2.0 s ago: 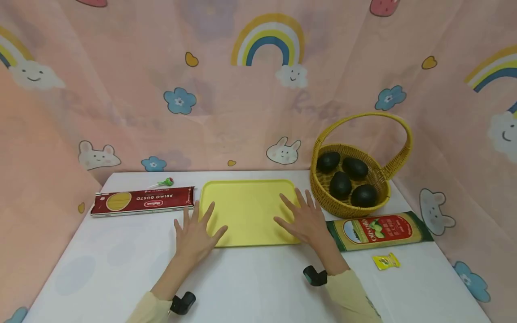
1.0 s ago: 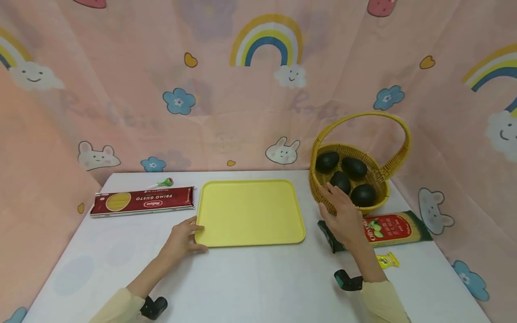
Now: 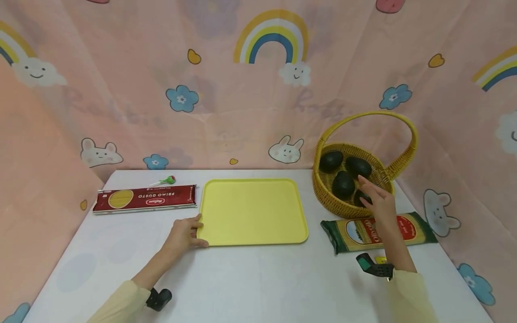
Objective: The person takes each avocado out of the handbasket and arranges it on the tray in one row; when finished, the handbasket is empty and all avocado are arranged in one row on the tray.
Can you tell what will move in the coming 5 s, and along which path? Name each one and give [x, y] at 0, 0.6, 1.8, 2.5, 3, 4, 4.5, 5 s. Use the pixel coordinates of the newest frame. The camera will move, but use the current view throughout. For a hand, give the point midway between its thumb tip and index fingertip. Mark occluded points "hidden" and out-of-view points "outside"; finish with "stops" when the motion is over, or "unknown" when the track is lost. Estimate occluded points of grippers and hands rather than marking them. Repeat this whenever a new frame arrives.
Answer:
dark green avocado: [363, 197] [363, 197] [363, 193] [355, 190] [355, 190] [363, 186] stops
right hand: [367, 178] [380, 179] [367, 183] [362, 183] [363, 182] [371, 179] [376, 177] [376, 179]

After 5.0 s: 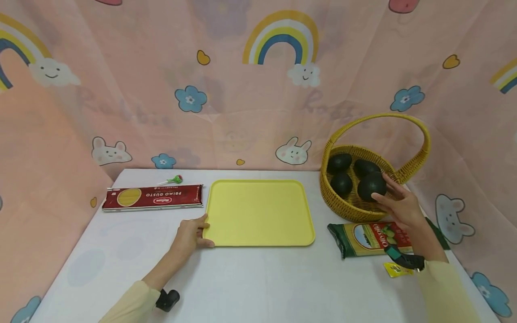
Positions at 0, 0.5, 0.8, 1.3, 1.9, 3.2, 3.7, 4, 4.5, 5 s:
dark green avocado: [372, 188] [366, 188] [358, 186] [334, 185] [305, 185] [257, 189] [238, 188] [230, 188] [224, 187] [218, 185]
right hand: [386, 182] [380, 183] [372, 183] [348, 183] [319, 182] [268, 186] [250, 185] [242, 185] [235, 183] [231, 181]

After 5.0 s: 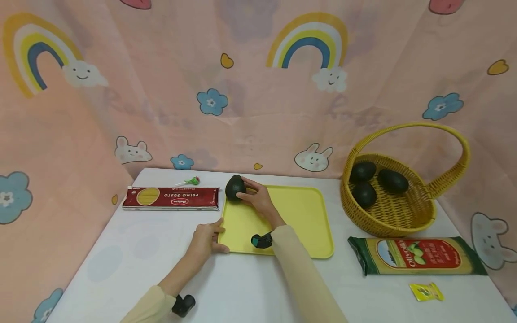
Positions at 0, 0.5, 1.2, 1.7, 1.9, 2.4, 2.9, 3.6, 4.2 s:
right hand: [248, 185] [248, 185] [262, 185] [287, 184] [299, 185] [331, 189] [364, 192] [379, 190] [369, 187]

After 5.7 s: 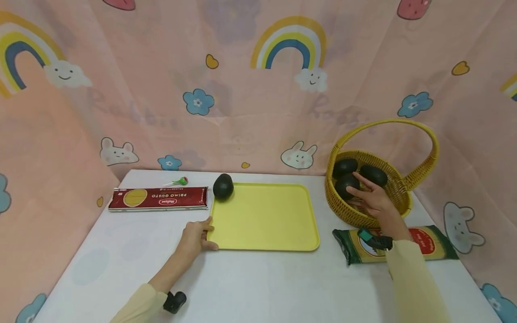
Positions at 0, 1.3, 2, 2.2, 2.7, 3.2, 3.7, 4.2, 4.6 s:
dark green avocado: [347, 187] [330, 200] [298, 203] [292, 202] [281, 199] [276, 196] [268, 193] [264, 190] [258, 189]
right hand: [357, 180] [340, 194] [309, 198] [302, 197] [292, 195] [285, 190] [278, 189] [274, 186] [268, 185]

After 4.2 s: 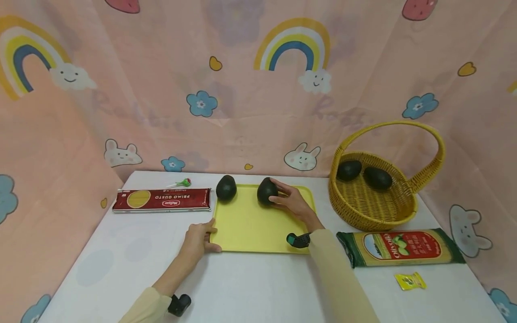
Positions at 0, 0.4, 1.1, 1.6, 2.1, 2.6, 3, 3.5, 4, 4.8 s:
dark green avocado: [267, 192] [261, 191] [255, 190] [250, 189] stops
right hand: [277, 188] [271, 187] [265, 186] [261, 185] [261, 184] [262, 184] [264, 184] [264, 184] [259, 184] [265, 184]

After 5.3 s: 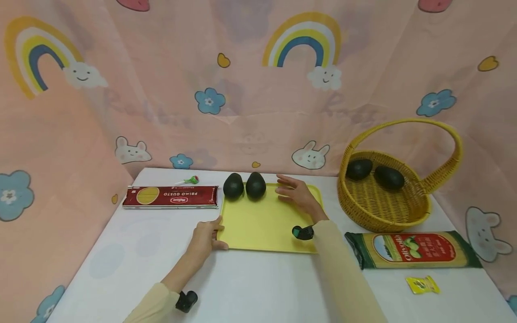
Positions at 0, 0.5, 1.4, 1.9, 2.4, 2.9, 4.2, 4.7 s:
dark green avocado: [359, 169] [359, 169] [359, 169] [359, 169] [359, 169] [359, 169] [355, 173] [354, 179]
right hand: [285, 182] [301, 185] [345, 188] [373, 179] [381, 172] [377, 167] [364, 174] [363, 175]

